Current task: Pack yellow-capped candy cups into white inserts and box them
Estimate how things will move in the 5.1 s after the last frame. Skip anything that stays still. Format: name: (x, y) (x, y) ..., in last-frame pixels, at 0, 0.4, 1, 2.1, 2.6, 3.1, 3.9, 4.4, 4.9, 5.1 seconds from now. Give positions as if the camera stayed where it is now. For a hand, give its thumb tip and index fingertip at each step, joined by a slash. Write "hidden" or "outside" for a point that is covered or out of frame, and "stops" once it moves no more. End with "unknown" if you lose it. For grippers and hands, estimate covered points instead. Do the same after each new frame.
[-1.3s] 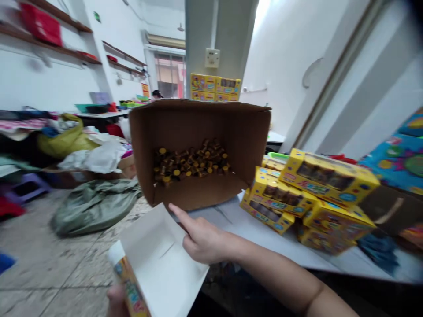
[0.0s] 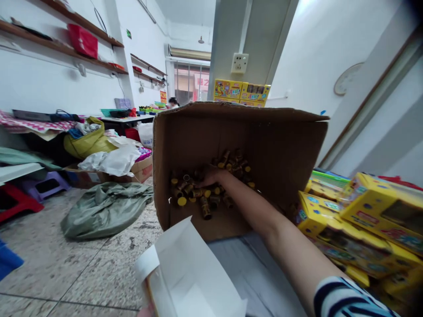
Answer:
yellow-capped candy cup: hidden hidden hidden (249, 252) (255, 239) outside outside outside outside outside
yellow-capped candy cup: hidden hidden hidden hidden hidden hidden (229, 266) (207, 313) outside outside
right hand: (195, 182)/(199, 175) (227, 154)/(230, 151) (211, 176)/(220, 176) outside (250, 239)/(251, 229) outside (228, 280)/(220, 262) (217, 249)/(217, 242) unknown

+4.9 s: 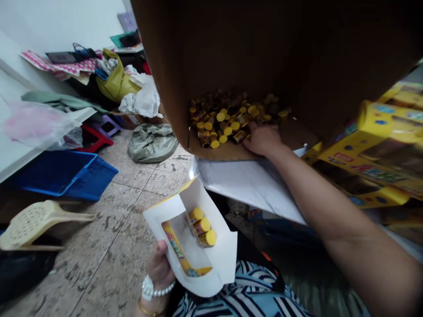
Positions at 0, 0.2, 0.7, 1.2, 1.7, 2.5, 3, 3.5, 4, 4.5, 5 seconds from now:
white and yellow windowed box: (192, 238) (190, 217) (192, 221) (202, 224) (197, 216) (188, 212) (184, 218) (193, 224) (201, 229) (187, 206) (181, 213)
yellow-capped candy cup: (202, 227) (203, 213) (201, 216) (211, 213) (205, 213) (200, 210) hidden hidden hidden (200, 202) hidden
yellow-capped candy cup: (208, 239) (211, 224) (206, 227) (219, 223) (211, 222) (208, 220) (212, 224) (216, 227) (220, 230) (210, 212) hidden
yellow-capped candy cup: (195, 216) (195, 204) (193, 206) (204, 201) (199, 201) (193, 200) (195, 199) (194, 197) (193, 194) (193, 192) hidden
yellow-capped candy cup: hidden (260, 125) (213, 172) (200, 189) (194, 190) (187, 189) (188, 189) (188, 187) (187, 184) (186, 182) (180, 182)
yellow-capped candy cup: hidden hidden hidden hidden (222, 148) (176, 185) (179, 183) (188, 180) (198, 177) (180, 172) (172, 173)
yellow-capped candy cup: hidden hidden hidden hidden hidden (241, 143) (205, 232) (207, 237) (209, 240) (199, 222) hidden
yellow-capped candy cup: hidden hidden hidden hidden hidden hidden hidden hidden hidden (224, 132) (190, 214)
left hand: (158, 240)/(168, 220) (156, 221)/(173, 202) (158, 223)/(178, 201) (175, 226)/(183, 213) (162, 217)/(186, 196) (156, 215)/(175, 196) (156, 222)/(176, 200) unknown

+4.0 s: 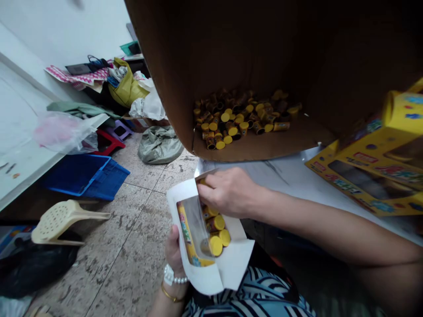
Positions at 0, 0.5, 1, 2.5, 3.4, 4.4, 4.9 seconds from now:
white and yellow windowed box: (206, 233) (191, 210) (185, 218) (192, 208) (196, 209) (200, 217) (206, 224)
yellow-capped candy cup: hidden (204, 206) hidden (205, 201) hidden (212, 209) (219, 214)
yellow-capped candy cup: (224, 237) (213, 217) hidden (213, 211) (214, 213) (219, 222) (225, 227)
yellow-capped candy cup: (197, 198) (197, 195) hidden (197, 192) hidden (206, 198) hidden
yellow-capped candy cup: (202, 181) (184, 175) (176, 177) (181, 175) hidden hidden hidden
yellow-capped candy cup: (214, 246) (203, 226) hidden (207, 222) (210, 222) (211, 231) (217, 239)
yellow-capped candy cup: hidden (228, 133) (194, 218) (199, 210) (201, 211) (204, 217) (210, 223)
yellow-capped candy cup: hidden hidden hidden (190, 200) (192, 200) (197, 204) (203, 209)
yellow-capped candy cup: hidden hidden hidden hidden (194, 173) (190, 194) (197, 197)
left hand: (171, 224)/(190, 206) (159, 217)/(175, 194) (158, 223)/(167, 204) (164, 219)/(179, 196) (169, 218)/(182, 202) (173, 217)/(191, 202) (175, 220)/(193, 206)
right hand: (202, 190)/(207, 191) (233, 138)/(230, 131) (195, 228)/(194, 215) (205, 162)/(206, 156) (202, 179)/(203, 164) (205, 182)/(192, 172) (196, 190)/(193, 185)

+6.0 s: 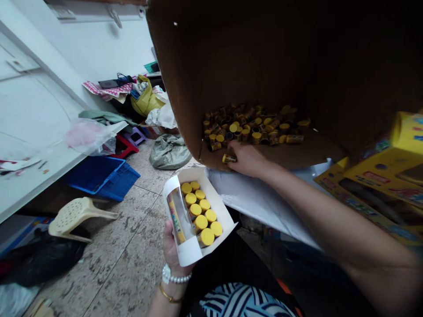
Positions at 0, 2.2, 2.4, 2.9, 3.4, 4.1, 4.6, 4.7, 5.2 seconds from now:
white and yellow windowed box: (198, 217) hidden (200, 213) (191, 211) (184, 212) (176, 221) (187, 207) (186, 206) (190, 213)
yellow-capped candy cup: (210, 216) hidden (209, 212) (203, 209) (197, 210) (197, 207) (198, 206) (197, 204) (202, 204)
yellow-capped candy cup: (216, 229) hidden (214, 225) (210, 222) (204, 223) (204, 220) (204, 218) (203, 216) (208, 216)
yellow-capped candy cup: (205, 204) hidden (204, 200) (197, 199) (190, 199) (191, 197) (192, 196) (191, 195) (195, 195)
yellow-capped candy cup: (200, 195) hidden (200, 189) (192, 188) (184, 188) (185, 187) (186, 186) (186, 185) (190, 184)
yellow-capped candy cup: (195, 186) hidden (195, 179) (186, 178) (177, 179) (179, 179) (180, 178) (179, 177) (184, 176)
yellow-capped candy cup: (207, 236) hidden (205, 233) (200, 231) (195, 233) (191, 238) (196, 226) (195, 224) (203, 229)
yellow-capped candy cup: (201, 222) hidden (199, 218) (193, 218) (187, 220) (188, 216) (189, 214) (189, 212) (193, 212)
yellow-capped candy cup: (195, 210) hidden (195, 205) (187, 205) (180, 207) (182, 204) (183, 203) (183, 201) (187, 201)
yellow-capped candy cup: (190, 199) hidden (190, 193) (182, 193) (174, 194) (176, 193) (177, 192) (177, 191) (181, 190)
yellow-capped candy cup: (186, 188) hidden (186, 181) (176, 183) (167, 184) (164, 188) (172, 182) (171, 181) (176, 182)
yellow-capped candy cup: (229, 159) hidden (194, 241) (190, 240) (184, 244) (181, 247) (186, 235) (186, 234) (193, 237)
yellow-capped candy cup: hidden hidden hidden hidden (226, 151) (175, 218) (179, 221) (180, 220) (183, 219)
yellow-capped candy cup: hidden hidden hidden hidden hidden hidden (214, 155) (213, 156) (184, 206)
right hand: (229, 162)/(226, 152) (233, 146)/(232, 134) (230, 146)/(227, 140) (234, 140)/(238, 133) (227, 157)/(222, 150) (168, 237)/(165, 222) (219, 156)/(211, 151) (216, 157)/(212, 152) (178, 216)/(178, 204)

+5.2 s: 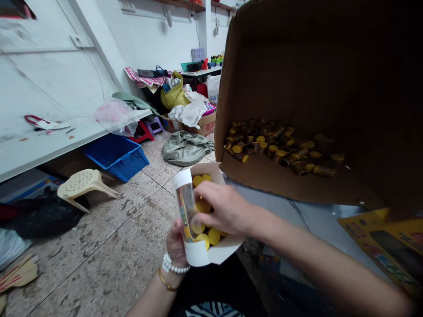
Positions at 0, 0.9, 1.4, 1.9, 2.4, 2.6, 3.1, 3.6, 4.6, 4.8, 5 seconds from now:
white and yellow windowed box: (204, 216) (213, 208) (213, 228) (206, 213) (187, 210) (188, 209) (218, 231) (204, 210) (210, 219) (207, 213) (205, 212)
yellow-capped candy cup: (217, 211) (224, 213) (221, 213) (218, 214) (202, 212) (200, 213) (229, 226) (218, 210) (224, 215) (223, 208) hidden
yellow-capped candy cup: (221, 224) (228, 227) (230, 236) (221, 229) (206, 227) (204, 226) (232, 244) (223, 226) (230, 230) (230, 222) hidden
yellow-capped candy cup: (213, 199) (219, 200) (217, 200) (214, 200) (198, 199) (196, 201) (204, 200) (213, 197) (217, 203) (215, 197) hidden
yellow-capped candy cup: (209, 187) (216, 188) (214, 188) (211, 188) (194, 188) (192, 190) (200, 188) (209, 185) (212, 191) (209, 186) hidden
yellow-capped candy cup: (206, 177) (214, 179) (211, 177) (208, 176) (191, 178) (189, 180) (196, 177) (205, 174) (207, 180) (202, 177) hidden
yellow-capped candy cup: (214, 236) (218, 232) (219, 244) (209, 236) (194, 234) (193, 233) (221, 250) (211, 233) (221, 239) (222, 233) hidden
yellow-capped candy cup: (207, 216) (213, 216) (215, 227) (206, 219) (190, 218) (189, 218) (217, 231) (206, 217) (215, 224) (214, 218) hidden
yellow-capped candy cup: (203, 202) (210, 203) (206, 203) (203, 204) (187, 204) (186, 205) (214, 215) (202, 202) (208, 209) (206, 205) hidden
yellow-capped candy cup: (200, 191) (207, 191) (204, 191) (200, 190) (183, 192) (183, 194) (189, 192) (198, 189) (203, 196) (199, 192) hidden
yellow-capped candy cup: (197, 180) (204, 180) (201, 179) (197, 178) (180, 180) (179, 183) (186, 180) (194, 176) (199, 184) (193, 181) hidden
yellow-capped candy cup: (203, 241) (207, 237) (208, 251) (196, 242) (180, 241) (181, 240) (209, 255) (198, 241) (211, 248) (214, 244) hidden
yellow-capped candy cup: (196, 220) (202, 220) (203, 233) (193, 223) (176, 222) (177, 223) (205, 236) (193, 222) (205, 231) (204, 228) (207, 228)
yellow-capped candy cup: (202, 207) (199, 205) (200, 216) (191, 206) (174, 207) (175, 208) (203, 218) (189, 206) (199, 215) stops
yellow-capped candy cup: hidden (257, 150) (201, 201) (190, 192) (172, 194) (172, 195) (200, 202) (187, 191) (194, 200) (190, 198) (190, 199)
yellow-capped candy cup: hidden hidden hidden hidden (245, 163) (232, 161) (202, 186) (184, 178) hidden hidden hidden
yellow-capped candy cup: hidden hidden hidden hidden hidden hidden hidden hidden (276, 162) (252, 190) (233, 212)
left hand: (183, 219)/(192, 213) (183, 213)/(198, 199) (186, 223)/(200, 215) (176, 214)/(196, 199) (154, 212)/(176, 195) (155, 211)/(171, 191) (184, 218)/(206, 212) (178, 208)/(190, 202) (179, 212)/(195, 201) (175, 210)/(190, 194) (173, 214)/(183, 197)
right hand: (194, 216)/(197, 204) (249, 155)/(249, 150) (198, 195)/(198, 193) (245, 159)/(242, 150) (242, 165)/(238, 159) (232, 166)/(231, 157) (202, 188)/(195, 188) (261, 159)/(269, 149) (269, 169)/(268, 156) (253, 200)/(252, 183) (237, 217)/(235, 206)

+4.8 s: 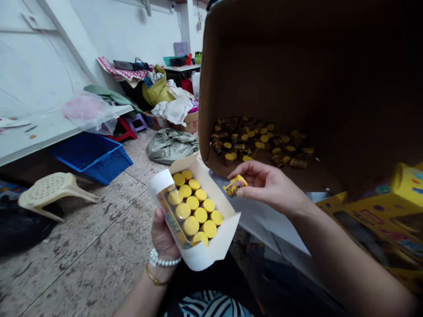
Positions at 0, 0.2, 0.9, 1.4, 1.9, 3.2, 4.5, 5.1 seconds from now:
white and yellow windowed box: (193, 211) (191, 210) (186, 218) (193, 210) (198, 212) (198, 218) (205, 230) (207, 226)
yellow-capped candy cup: (191, 225) (193, 225) (186, 229) (193, 223) (198, 222) (199, 230) (203, 242) (204, 238)
yellow-capped candy cup: (183, 210) (185, 212) (178, 216) (184, 210) (191, 209) (192, 215) (197, 226) (198, 221)
yellow-capped candy cup: (175, 197) (176, 199) (170, 202) (177, 197) (184, 196) (185, 201) (191, 210) (193, 206)
yellow-capped candy cup: (235, 186) (218, 207) (213, 218) (220, 212) (224, 214) (226, 221) (231, 236) (235, 232)
yellow-capped candy cup: hidden (246, 163) (245, 165) (232, 177) (217, 202) (219, 210) (226, 222) (230, 218)
yellow-capped candy cup: hidden hidden hidden hidden hidden (215, 186) (216, 210) (218, 207)
yellow-capped candy cup: hidden hidden hidden hidden hidden hidden (241, 170) (215, 186)
left hand: (160, 211)/(175, 194) (158, 215)/(168, 197) (156, 217)/(167, 202) (160, 210)/(173, 195) (171, 209)/(182, 197) (169, 213)/(182, 195) (176, 222)/(188, 212) (178, 218)/(190, 206)
right hand: (236, 195)/(235, 179) (223, 212)/(220, 202) (244, 168)/(242, 162) (231, 182)/(232, 172) (235, 170)/(231, 156) (218, 191)/(212, 182) (246, 171)/(241, 165) (209, 194)/(217, 180)

